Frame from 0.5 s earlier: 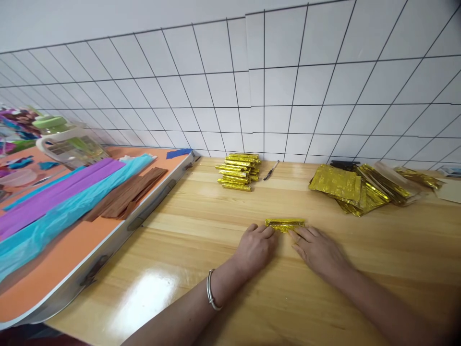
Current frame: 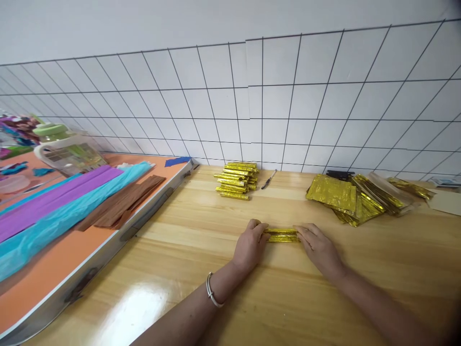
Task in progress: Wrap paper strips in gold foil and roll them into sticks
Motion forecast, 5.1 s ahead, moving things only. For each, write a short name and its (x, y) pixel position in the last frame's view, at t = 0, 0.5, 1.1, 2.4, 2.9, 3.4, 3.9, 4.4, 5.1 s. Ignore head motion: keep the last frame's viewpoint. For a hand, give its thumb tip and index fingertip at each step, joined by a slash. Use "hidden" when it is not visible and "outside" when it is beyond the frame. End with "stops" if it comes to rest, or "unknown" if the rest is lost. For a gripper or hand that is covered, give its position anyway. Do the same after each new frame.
left hand: (266, 234)/(270, 228) (267, 229)/(272, 229) (267, 232)/(270, 235) (262, 232)/(268, 235) (261, 241)/(268, 244) (263, 246)/(265, 245) (263, 240)/(264, 241) (265, 241)/(273, 238) (266, 248)/(272, 244)

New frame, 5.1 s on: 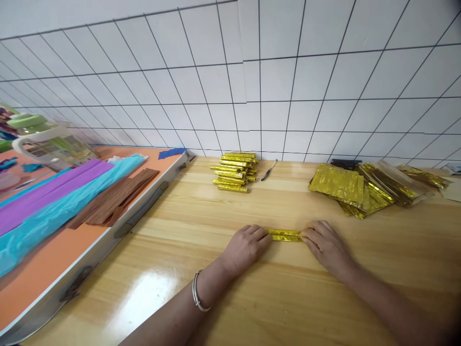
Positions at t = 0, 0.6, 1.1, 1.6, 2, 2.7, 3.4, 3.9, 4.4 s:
left hand: (267, 244)/(273, 240) (267, 245)/(268, 245) (269, 242)/(274, 239) (272, 243)/(275, 241) (272, 240)/(274, 239) (270, 230)/(267, 233) (267, 230)/(264, 230) (266, 234)/(265, 236) (269, 233)/(269, 236)
right hand: (307, 238)/(302, 237) (307, 245)/(301, 244) (308, 240)/(302, 241) (297, 240)/(295, 239) (286, 237)/(287, 239) (302, 234)/(301, 235) (303, 232)/(304, 234) (305, 239)/(301, 235) (307, 239)/(305, 247)

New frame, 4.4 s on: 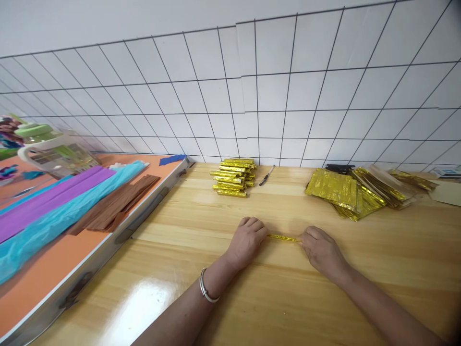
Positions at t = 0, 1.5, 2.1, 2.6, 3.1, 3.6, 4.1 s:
gold foil-wrapped paper strip: (283, 238) (281, 240) (281, 236) (281, 235) (282, 234) (287, 240) (300, 236)
left hand: (267, 235)/(267, 238) (269, 240)/(277, 238) (265, 238)/(270, 236) (261, 234)/(265, 233) (259, 232)/(261, 233) (276, 241)/(275, 244) (292, 238)/(294, 239)
right hand: (304, 241)/(302, 249) (296, 243)/(293, 244) (303, 240)/(296, 238) (307, 241)/(299, 237) (308, 241)/(307, 243) (301, 245)/(305, 251) (309, 238)/(310, 245)

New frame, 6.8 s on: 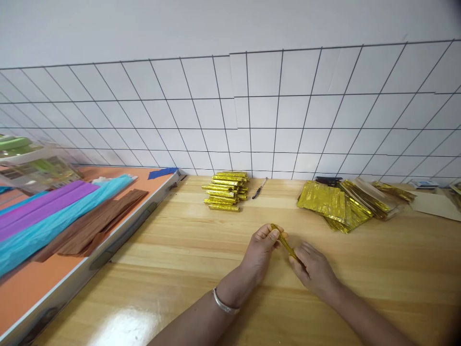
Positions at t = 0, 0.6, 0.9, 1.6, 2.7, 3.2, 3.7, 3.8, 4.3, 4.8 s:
gold foil-wrapped paper strip: (286, 244) (290, 241) (290, 239) (291, 240) (289, 241) (287, 245) (291, 254) (291, 251) (292, 246) (291, 237)
left hand: (280, 232)/(283, 234) (287, 239)/(283, 235) (285, 238)/(281, 239) (285, 240)/(284, 240) (282, 240)/(275, 242) (276, 242)/(283, 234) (282, 252)/(283, 258) (282, 249)/(283, 254) (282, 246)/(283, 249) (273, 237)/(275, 239)
right hand: (294, 258)/(296, 265) (301, 254)/(302, 262) (302, 253)/(302, 261) (304, 252)/(300, 252) (305, 251)/(301, 249) (303, 251)/(304, 256) (295, 256)/(301, 263) (297, 255)/(304, 260) (306, 249)/(304, 252) (312, 242)/(310, 243)

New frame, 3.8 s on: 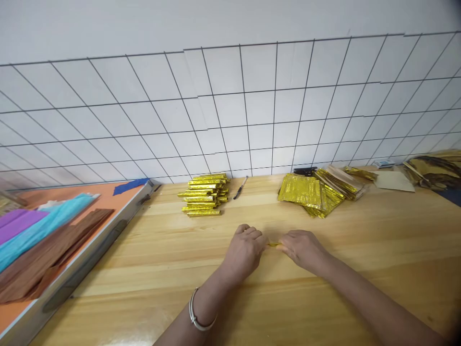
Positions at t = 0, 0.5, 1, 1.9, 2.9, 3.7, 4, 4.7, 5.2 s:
gold foil-wrapped paper strip: (273, 244) (274, 239) (272, 231) (263, 236) (269, 240) (267, 225) (269, 223) (269, 225) (268, 228)
left hand: (264, 244)/(265, 249) (264, 241)/(265, 244) (254, 234)/(257, 235) (246, 222)/(247, 224) (265, 234)/(266, 238) (248, 221)/(247, 221) (254, 225)/(253, 226) stops
right hand: (278, 247)/(286, 251) (286, 240)/(285, 243) (291, 232)/(290, 233) (280, 251)/(285, 257) (273, 250)/(279, 260) (285, 233)/(281, 234) (292, 225)/(286, 219) (290, 228)/(285, 225) (289, 234)/(286, 235)

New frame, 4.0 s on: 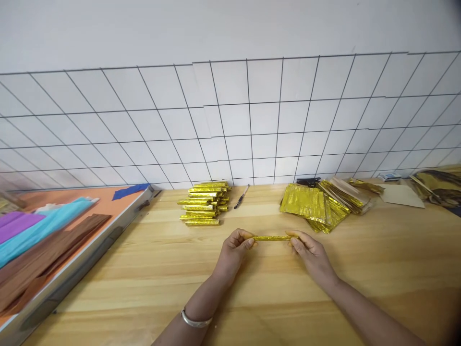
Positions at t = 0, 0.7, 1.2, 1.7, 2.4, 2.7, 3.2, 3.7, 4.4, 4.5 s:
gold foil-wrapped paper strip: (271, 237) (271, 240) (269, 243) (272, 249) (273, 255) (274, 257) (271, 256) (273, 256) (270, 252) (271, 251)
left hand: (255, 239)/(253, 240) (253, 241)/(252, 242) (251, 239)/(250, 240) (262, 250)/(268, 248) (267, 259)/(271, 264) (267, 258)/(268, 262) (257, 254)/(259, 257) (257, 255)/(259, 258) (247, 252)/(259, 251) (248, 251)/(258, 248)
right hand: (295, 241)/(289, 233) (294, 244)/(288, 240) (292, 250)/(289, 251) (290, 250)/(287, 253) (280, 258)/(277, 259) (281, 259)/(283, 265) (285, 258)/(286, 261) (285, 259)/(287, 263) (291, 258)/(283, 256) (291, 257)/(283, 254)

